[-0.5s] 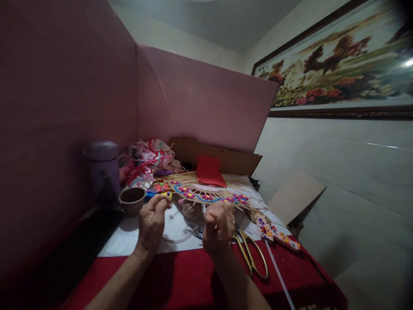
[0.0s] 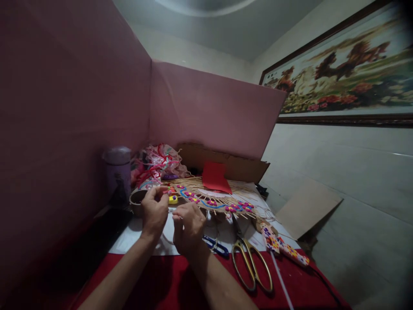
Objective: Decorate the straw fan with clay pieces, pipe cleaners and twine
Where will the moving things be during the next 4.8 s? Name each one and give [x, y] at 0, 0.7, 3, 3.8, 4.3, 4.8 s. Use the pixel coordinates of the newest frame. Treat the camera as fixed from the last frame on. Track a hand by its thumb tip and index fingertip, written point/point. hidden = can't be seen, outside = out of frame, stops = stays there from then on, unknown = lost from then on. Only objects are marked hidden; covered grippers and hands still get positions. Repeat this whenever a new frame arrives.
tangle of pink and red pipe cleaners: [157, 165] [161, 165] [160, 168] [160, 168] [160, 170] [160, 173]
left hand: [169, 192]/[168, 188] [165, 160]/[166, 156] unknown
right hand: [177, 215]/[173, 215] [151, 238]/[157, 238] [148, 237]/[154, 240] [147, 234]/[155, 239] [149, 235]/[154, 240] [148, 236]/[152, 241]

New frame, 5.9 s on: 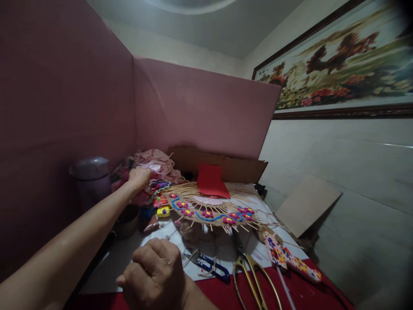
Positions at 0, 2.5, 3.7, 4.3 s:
tangle of pink and red pipe cleaners: [143, 181] hidden hidden [132, 182]
right hand: [118, 279]/[133, 283] [122, 275]/[133, 280] [121, 277]/[132, 278] [193, 222]/[185, 225]

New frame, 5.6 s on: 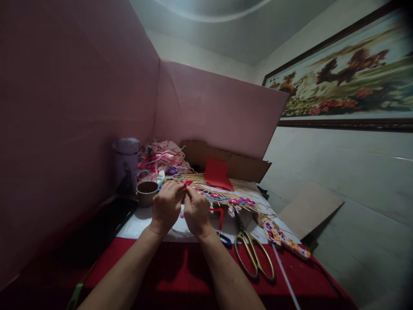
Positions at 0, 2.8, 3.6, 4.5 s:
red pipe cleaner: [201, 196] [220, 272] [210, 268] [211, 256]
left hand: [184, 189]/[186, 189] [220, 251]/[234, 248] [199, 260]/[198, 281] [209, 267]/[206, 295]

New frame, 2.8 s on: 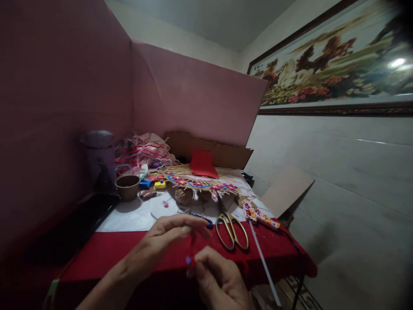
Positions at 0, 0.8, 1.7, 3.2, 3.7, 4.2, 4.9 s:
red pipe cleaner: [192, 250] [183, 248] [185, 237] [193, 219] [187, 226] [188, 203] [180, 207]
left hand: [193, 232]/[207, 228] [173, 242]/[172, 260] [181, 247]/[179, 270] [164, 229]/[163, 235] [180, 224]/[182, 235] [184, 204]/[186, 204] [178, 209]/[176, 212]

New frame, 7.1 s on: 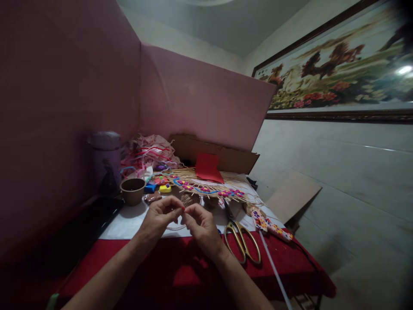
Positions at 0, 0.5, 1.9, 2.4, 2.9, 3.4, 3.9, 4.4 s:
left hand: [185, 208]/[183, 210] [185, 214]/[186, 222] [185, 209]/[180, 215] [186, 213]/[183, 219] [187, 211]/[187, 212] [183, 213]/[181, 218] [184, 220]/[178, 222] [184, 218]/[180, 220]

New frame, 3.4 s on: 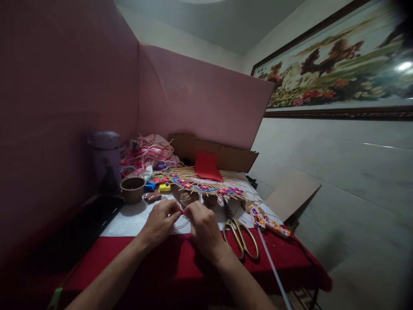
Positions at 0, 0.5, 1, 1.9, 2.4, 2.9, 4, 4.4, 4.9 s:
left hand: [182, 210]/[180, 215] [183, 217]/[177, 219] [183, 215]/[179, 217] [184, 206]/[180, 213] [186, 210]/[182, 215] [187, 212]/[183, 217] [186, 209]/[186, 207] [186, 207]/[181, 209] [187, 216]/[185, 218]
right hand: [190, 213]/[185, 216] [190, 209]/[183, 214] [187, 206]/[184, 209] [189, 211]/[184, 214] [192, 207]/[189, 212] [191, 209]/[186, 214] [187, 213]/[182, 218] [187, 212]/[183, 217] [190, 211]/[188, 215]

